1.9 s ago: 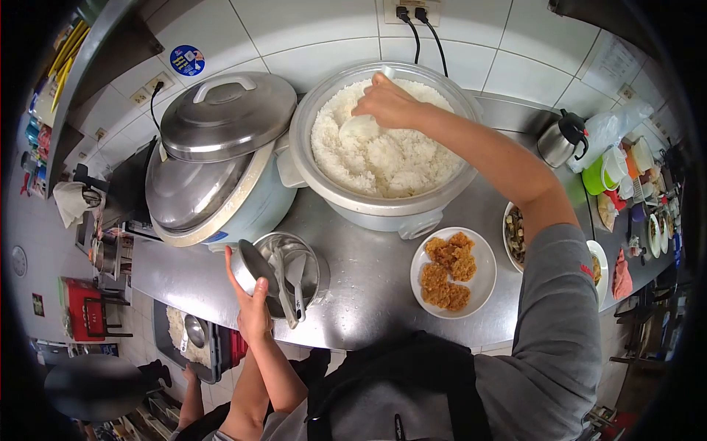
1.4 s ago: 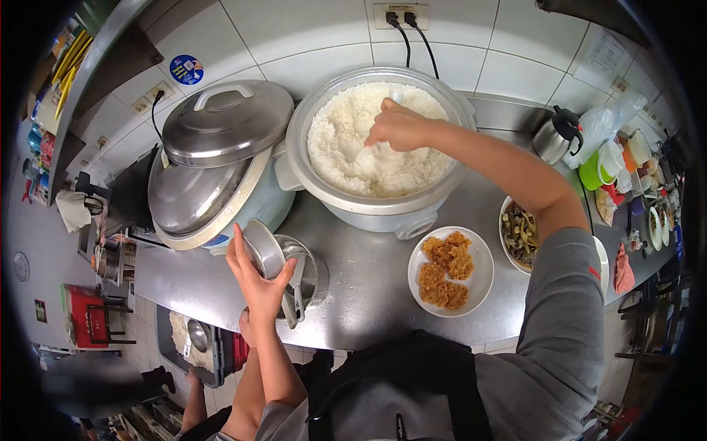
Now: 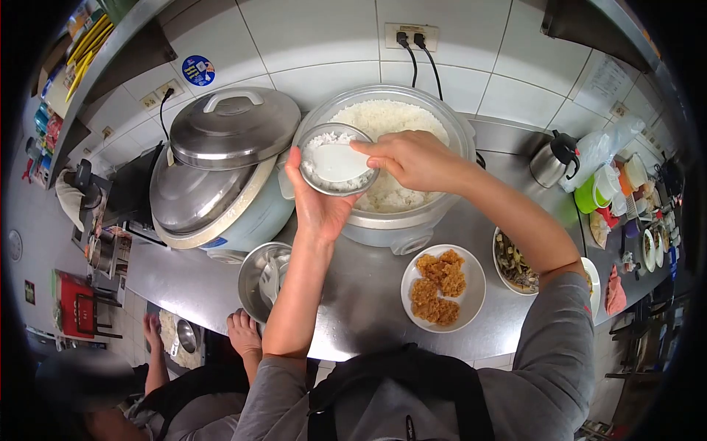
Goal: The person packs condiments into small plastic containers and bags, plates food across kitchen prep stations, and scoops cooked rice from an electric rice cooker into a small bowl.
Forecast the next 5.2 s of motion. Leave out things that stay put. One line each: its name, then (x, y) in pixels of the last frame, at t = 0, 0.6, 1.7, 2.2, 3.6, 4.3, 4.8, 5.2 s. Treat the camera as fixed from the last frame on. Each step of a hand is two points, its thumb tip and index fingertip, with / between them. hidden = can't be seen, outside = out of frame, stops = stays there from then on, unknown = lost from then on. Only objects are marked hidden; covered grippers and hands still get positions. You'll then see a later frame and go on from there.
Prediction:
small steel bowl: (337, 160) (281, 190) (290, 194) (363, 158) (289, 188) (328, 178) (379, 148) (374, 138)
white plastic rice paddle: (353, 161) (368, 104) (406, 181) (392, 135) (382, 160) (405, 149) (401, 135) (397, 128)
left hand: (290, 144)/(339, 132) (236, 191)/(268, 165) (240, 192)/(277, 168) (316, 136)/(362, 126) (242, 181)/(277, 159) (286, 160)/(322, 147) (342, 117)/(380, 115) (332, 110)/(376, 108)
right hand: (372, 161)/(359, 147) (366, 102)/(358, 102) (411, 170)/(399, 177) (397, 139)/(378, 116) (389, 159)/(376, 164) (418, 144)/(405, 142) (432, 154)/(397, 127) (432, 139)/(397, 123)

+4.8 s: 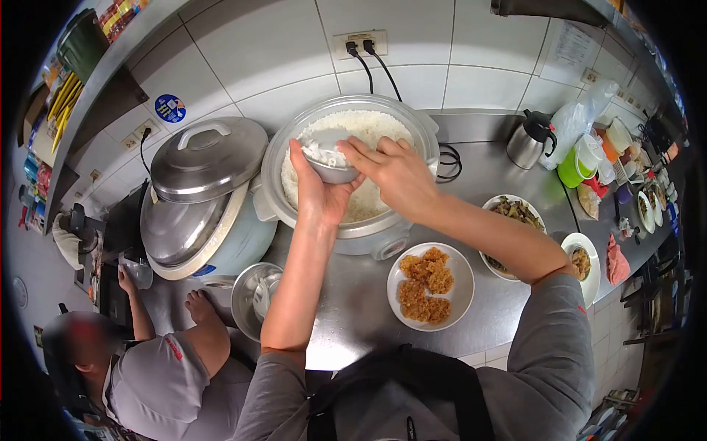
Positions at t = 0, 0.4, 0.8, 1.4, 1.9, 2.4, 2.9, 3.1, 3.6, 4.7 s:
small steel bowl: (333, 161) (326, 153) (321, 150) (303, 151) (322, 148) (297, 156) (267, 181) (272, 186) (303, 176) (321, 166)
white plastic rice paddle: (348, 146) (340, 140) (333, 130) (352, 152) (340, 119) (348, 100) (362, 186) (369, 190) (340, 130) (332, 136)
left hand: (291, 139)/(331, 129) (281, 134)/(326, 124) (280, 135)/(321, 121) (264, 156)/(292, 125) (271, 141)/(314, 121) (255, 147)/(295, 127) (220, 184)/(254, 153) (225, 190)/(257, 161) (252, 177)/(288, 149) (271, 154)/(313, 132)
right hand: (383, 159)/(342, 139) (379, 144)/(339, 136) (368, 135)/(330, 124) (355, 158)/(349, 124) (363, 146)/(333, 118) (369, 110)/(334, 97) (360, 180)/(347, 188) (377, 186)/(362, 196) (358, 144)/(335, 121) (365, 140)/(318, 129)

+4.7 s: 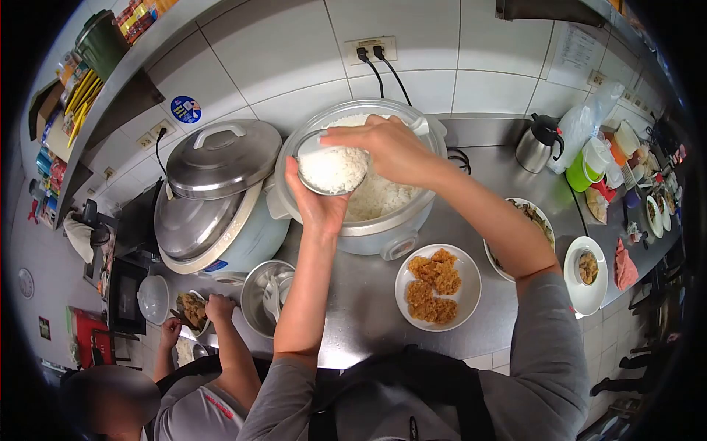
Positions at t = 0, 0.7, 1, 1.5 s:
small steel bowl: (333, 165) (309, 165) (311, 168) (328, 164)
white plastic rice paddle: (342, 137) (348, 186) (373, 111) (365, 133)
left hand: (285, 153)/(325, 133) (281, 180)/(303, 147) (265, 176)/(301, 142) (276, 159)/(325, 132)
right hand: (374, 141)/(329, 130) (342, 184)/(348, 142) (374, 139)/(365, 99) (372, 147)/(352, 132)

